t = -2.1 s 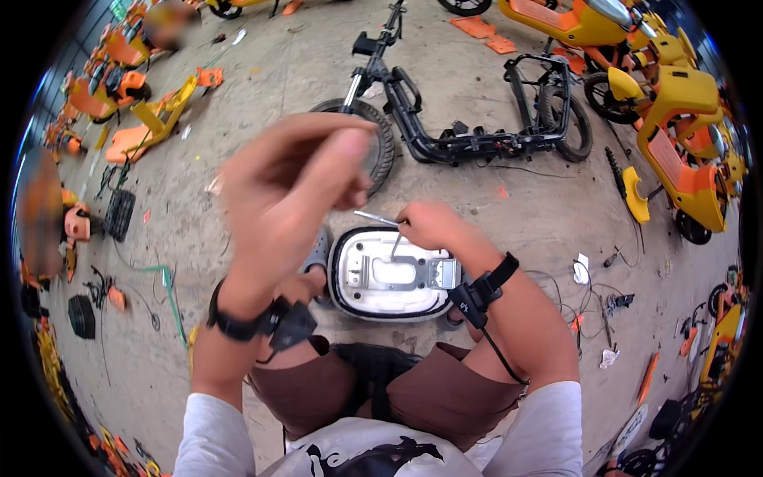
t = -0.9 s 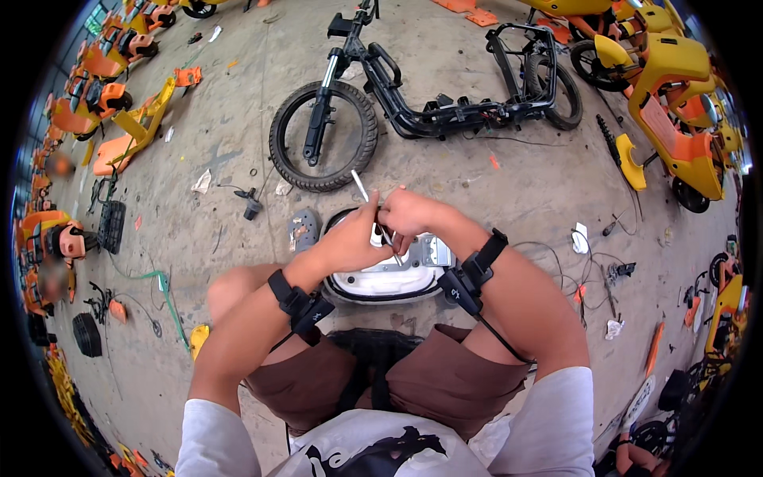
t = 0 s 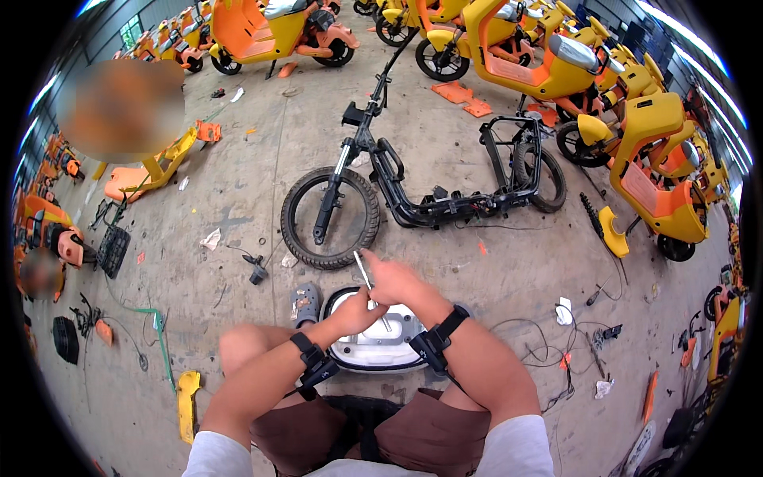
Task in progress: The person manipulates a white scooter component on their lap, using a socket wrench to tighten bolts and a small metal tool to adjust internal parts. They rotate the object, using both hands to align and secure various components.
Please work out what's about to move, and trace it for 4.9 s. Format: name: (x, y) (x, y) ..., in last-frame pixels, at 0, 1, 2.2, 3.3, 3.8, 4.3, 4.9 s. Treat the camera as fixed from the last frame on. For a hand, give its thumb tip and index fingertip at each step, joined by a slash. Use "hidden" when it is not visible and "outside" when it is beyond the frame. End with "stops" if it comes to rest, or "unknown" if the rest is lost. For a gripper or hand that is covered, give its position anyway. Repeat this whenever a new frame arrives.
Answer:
metal T-handle socket wrench: (372, 292) (391, 310) (374, 298) (378, 290) (374, 297) (381, 294) (388, 300)
left hand: (388, 308)/(373, 299) (389, 333)/(385, 302) (359, 312)/(363, 305) (393, 340)/(362, 279) (390, 330)/(369, 323) (392, 330)/(372, 323) (366, 314)/(368, 312)
right hand: (372, 292)/(368, 256) (390, 286)/(394, 286) (373, 314)/(377, 311) (370, 280)/(372, 283) (385, 300)/(365, 281) (382, 303)/(384, 301) (394, 310)/(386, 300)

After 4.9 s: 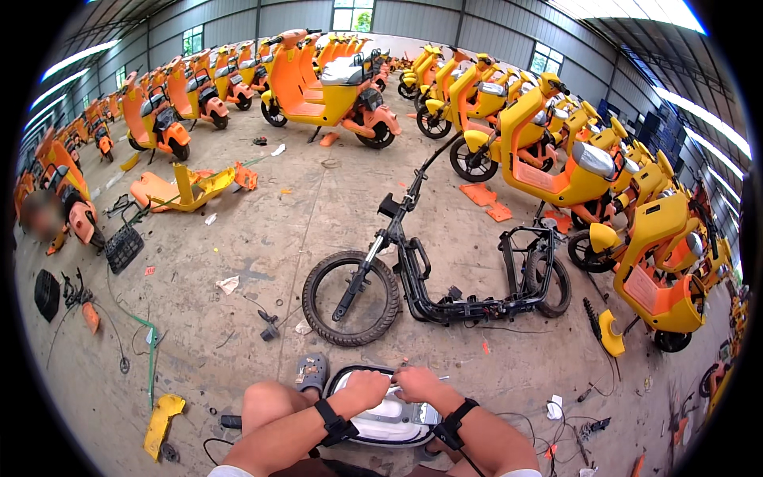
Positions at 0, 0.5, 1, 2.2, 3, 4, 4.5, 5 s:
left hand: (374, 393)/(376, 391) (384, 385)/(384, 372) (383, 384)/(384, 365) (393, 412)/(380, 401) (379, 388)/(369, 387) (370, 390)/(368, 389) (378, 388)/(372, 385) (376, 371)/(375, 361)
right hand: (398, 393)/(392, 383) (393, 397)/(391, 391) (387, 370)/(387, 373) (384, 388)/(378, 379) (379, 390)/(390, 388) (380, 386)/(388, 387) (383, 388)/(388, 387) (386, 383)/(396, 383)

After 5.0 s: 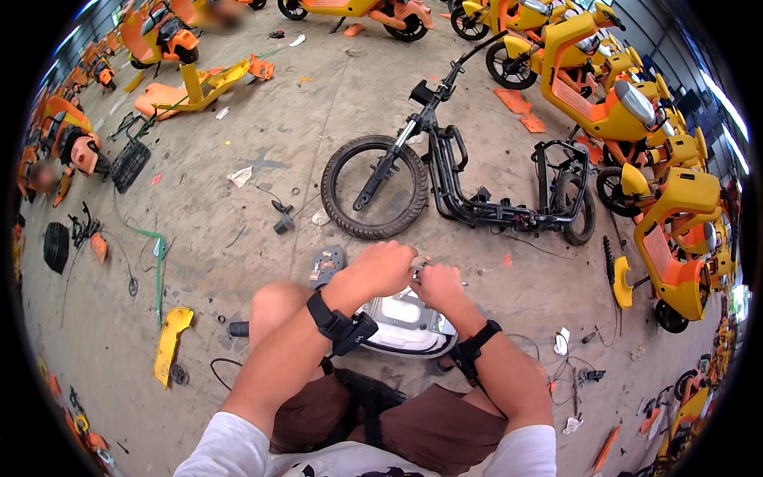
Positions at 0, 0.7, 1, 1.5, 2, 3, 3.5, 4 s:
metal T-handle socket wrench: (416, 273) (419, 316) (414, 319) (409, 335) (416, 317) (412, 318) (402, 308) (409, 318)
left hand: (409, 269)/(408, 258) (417, 276)/(411, 269) (418, 281)/(409, 274) (409, 291)/(405, 283) (416, 281)/(405, 273) (408, 321)/(406, 313) (398, 325)/(400, 323) (406, 311)/(413, 302)
right hand: (414, 284)/(425, 285) (419, 320)/(427, 320) (417, 323)/(424, 322) (406, 344)/(412, 332) (406, 315)/(410, 315) (429, 336)/(433, 333) (415, 299)/(416, 282) (414, 330)/(422, 331)

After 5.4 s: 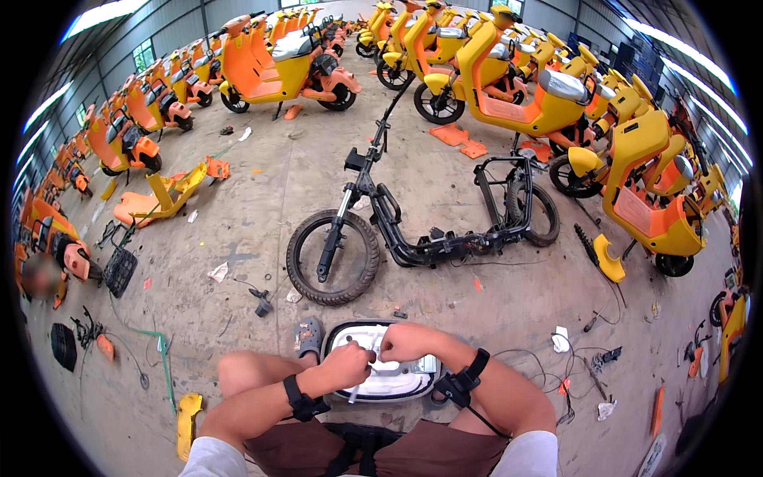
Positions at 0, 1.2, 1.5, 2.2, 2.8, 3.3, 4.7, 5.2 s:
metal T-handle socket wrench: (368, 358) (386, 345) (375, 351) (378, 364) (369, 370) (372, 349) (372, 370) (382, 382)
left hand: (368, 369)/(369, 361) (364, 358)/(379, 343) (365, 354)/(362, 351) (359, 374)/(370, 375) (366, 368)/(363, 365) (358, 368)/(371, 357) (375, 389)/(385, 381) (370, 407)/(377, 397)
right hand: (384, 358)/(389, 357) (396, 351)/(397, 342) (399, 354)/(407, 351) (390, 365)/(392, 356) (373, 393)/(388, 394) (385, 350)/(382, 334) (384, 362)/(378, 348) (394, 380)/(399, 365)

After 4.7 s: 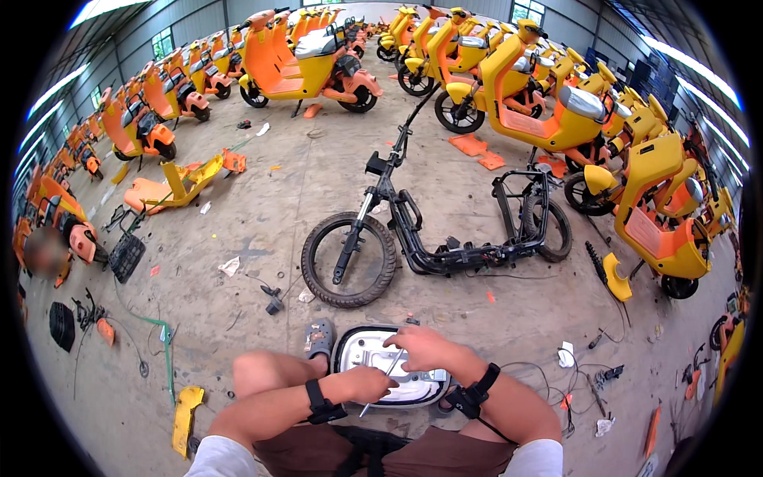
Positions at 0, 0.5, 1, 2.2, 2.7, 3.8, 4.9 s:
left hand: (387, 395)/(398, 386) (381, 412)/(388, 402) (372, 378)/(369, 377) (365, 370)/(368, 370) (370, 370)/(376, 367) (376, 382)/(368, 371) (398, 413)/(379, 392)
right hand: (400, 368)/(394, 354) (407, 386)/(413, 372) (422, 406)/(428, 393) (382, 380)/(390, 381) (381, 374)/(385, 386) (381, 361)/(384, 367) (388, 379)/(380, 370)

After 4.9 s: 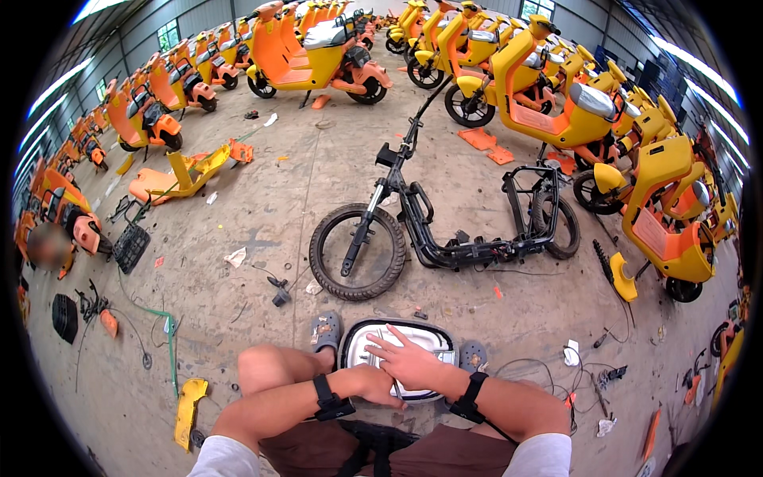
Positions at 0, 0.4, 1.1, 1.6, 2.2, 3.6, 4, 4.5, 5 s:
left hand: (406, 408)/(386, 387) (388, 375)/(372, 363) (383, 380)/(391, 342) (382, 382)/(387, 354) (386, 377)/(385, 357) (384, 390)/(394, 353) (386, 370)/(406, 349) (386, 372)/(390, 364) (397, 365)/(402, 358)
right hand: (397, 374)/(388, 365) (400, 367)/(399, 365) (397, 376)/(401, 376) (385, 375)/(387, 375) (397, 374)/(400, 373) (396, 386)/(396, 376) (392, 372)/(389, 366) (385, 384)/(388, 375) (386, 368)/(387, 363)

